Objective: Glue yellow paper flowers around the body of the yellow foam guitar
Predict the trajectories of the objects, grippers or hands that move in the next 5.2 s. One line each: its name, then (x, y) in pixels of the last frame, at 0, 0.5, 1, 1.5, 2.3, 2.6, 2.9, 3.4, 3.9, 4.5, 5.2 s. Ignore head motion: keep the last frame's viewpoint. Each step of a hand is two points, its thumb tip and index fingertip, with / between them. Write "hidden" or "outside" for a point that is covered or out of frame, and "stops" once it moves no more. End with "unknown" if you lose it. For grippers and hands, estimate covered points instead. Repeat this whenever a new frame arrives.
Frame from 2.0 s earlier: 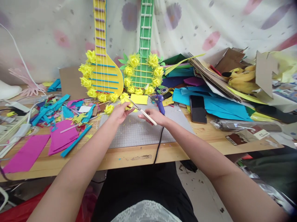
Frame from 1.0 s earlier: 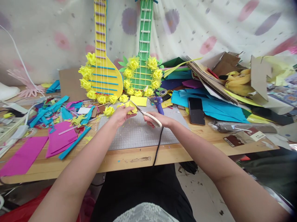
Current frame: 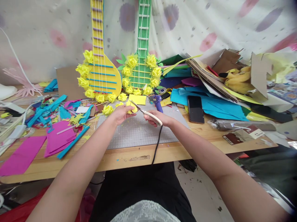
white-handled scissors: (147, 113) (147, 114) (146, 104) (145, 105) (145, 109) (141, 109) (140, 109) (142, 108) (138, 106) (141, 109) (143, 114)
yellow paper piece with cut edges: (132, 108) (132, 110) (132, 112) (132, 112) (95, 109) (85, 115) (74, 121) stops
left hand: (136, 108)/(135, 107) (135, 109)/(134, 108) (135, 109)/(132, 109) (134, 111)/(132, 111) (98, 110)/(97, 110) (88, 113)/(83, 110) (116, 111)/(118, 103) (133, 108)/(132, 103) (132, 113)/(131, 111) (129, 113)/(130, 111) (129, 112)/(130, 112)
right hand: (143, 117)/(148, 119) (142, 118)/(149, 121) (134, 111)/(142, 107) (142, 111)/(146, 106) (141, 113)/(145, 109) (140, 115)/(142, 111) (140, 116)/(142, 111) (138, 114)/(142, 110) (138, 113)/(143, 110) (142, 110)/(146, 109) (152, 110)/(159, 114)

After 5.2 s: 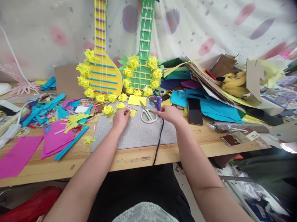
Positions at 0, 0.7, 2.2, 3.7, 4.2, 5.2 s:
purple hot glue gun: (158, 102) (160, 101) (150, 108) (149, 108) (149, 108) (151, 107)
right hand: (153, 112)/(160, 115) (155, 104)/(158, 106) (145, 111)/(149, 115) (144, 112)/(147, 114) (144, 112)/(146, 114) (146, 111)/(147, 113)

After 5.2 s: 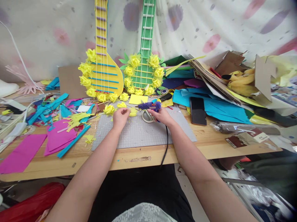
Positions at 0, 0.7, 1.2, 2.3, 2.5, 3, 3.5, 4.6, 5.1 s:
purple hot glue gun: (151, 106) (158, 102) (159, 101) (160, 100) (159, 101) stops
small yellow paper leaf: (132, 109) (106, 101) hidden hidden hidden hidden hidden hidden hidden
left hand: (130, 110)/(130, 111) (112, 102)/(108, 100) (120, 98)/(119, 96) (123, 100)/(120, 99) (125, 103)/(123, 101) (126, 104)/(122, 102) (122, 105)/(118, 100) (127, 105)/(124, 104) (127, 107)/(124, 105)
right hand: (147, 110)/(148, 112) (152, 105)/(155, 110) (154, 103)/(157, 110) (155, 101)/(156, 108) (154, 102)/(156, 110) stops

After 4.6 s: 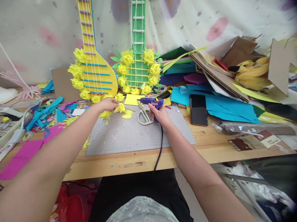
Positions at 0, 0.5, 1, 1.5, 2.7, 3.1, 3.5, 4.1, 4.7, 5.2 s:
purple hot glue gun: (153, 102) (153, 102) (153, 103) (153, 103) (145, 110) stops
small yellow paper flower: (121, 108) (121, 110) (114, 109) stops
left hand: (121, 107)/(119, 106) (121, 109)/(118, 107) (111, 105)/(111, 101) (126, 115)/(125, 115) (125, 114)/(125, 114) stops
right hand: (148, 104)/(151, 112) (148, 104)/(151, 112) (147, 105)/(149, 112) (147, 105)/(149, 112) (139, 114)/(141, 112) (138, 114)/(139, 112) stops

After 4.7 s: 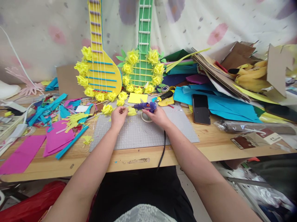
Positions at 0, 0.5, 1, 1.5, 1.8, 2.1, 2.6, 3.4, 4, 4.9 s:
purple hot glue gun: (147, 107) (146, 107) (152, 104) (154, 103) (154, 103) (153, 103) (153, 103) (154, 103) (154, 103) (156, 101)
small yellow paper leaf: (131, 109) (131, 110) (114, 103) (117, 100) (117, 99) hidden hidden hidden hidden hidden
left hand: (128, 109)/(127, 110) (128, 109)/(128, 110) (118, 102)/(118, 103) (120, 101)/(117, 100) (117, 99)/(116, 100) (117, 104)/(119, 105) (120, 104)/(121, 105) (123, 101)/(128, 94) (123, 105)/(122, 102) (128, 107)/(132, 107)
right hand: (142, 110)/(143, 109) (141, 110)/(142, 109) (146, 107)/(149, 106) (147, 105)/(150, 106) (148, 105)/(150, 106) (147, 106)/(150, 106) (147, 106)/(149, 105) (147, 106)/(150, 105) (148, 106)/(150, 105) (149, 104)/(152, 106)

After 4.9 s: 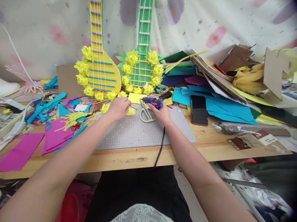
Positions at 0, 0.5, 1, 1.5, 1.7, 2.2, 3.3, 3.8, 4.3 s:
purple hot glue gun: (155, 102) (155, 101) (156, 101) (153, 102) (151, 105) (148, 107) (148, 107) (148, 107) (154, 103)
small yellow paper leaf: (131, 113) (131, 113) (132, 114) (131, 111) (131, 110) (131, 110) (131, 110) (131, 110) (112, 105)
left hand: (127, 107)/(131, 107) (131, 114)/(130, 112) (130, 111)/(130, 113) (130, 111)/(129, 109) (128, 109)/(127, 108) (129, 110)/(128, 109) (129, 110)/(129, 110) (129, 111)/(129, 110) (117, 106)/(112, 105)
right hand: (148, 104)/(151, 106) (149, 103)/(152, 105) (149, 104)/(151, 105) (147, 105)/(148, 109) (144, 109)/(147, 111) (143, 110)/(145, 111) (143, 111)/(144, 110) (143, 110)/(145, 109) (147, 106)/(150, 106)

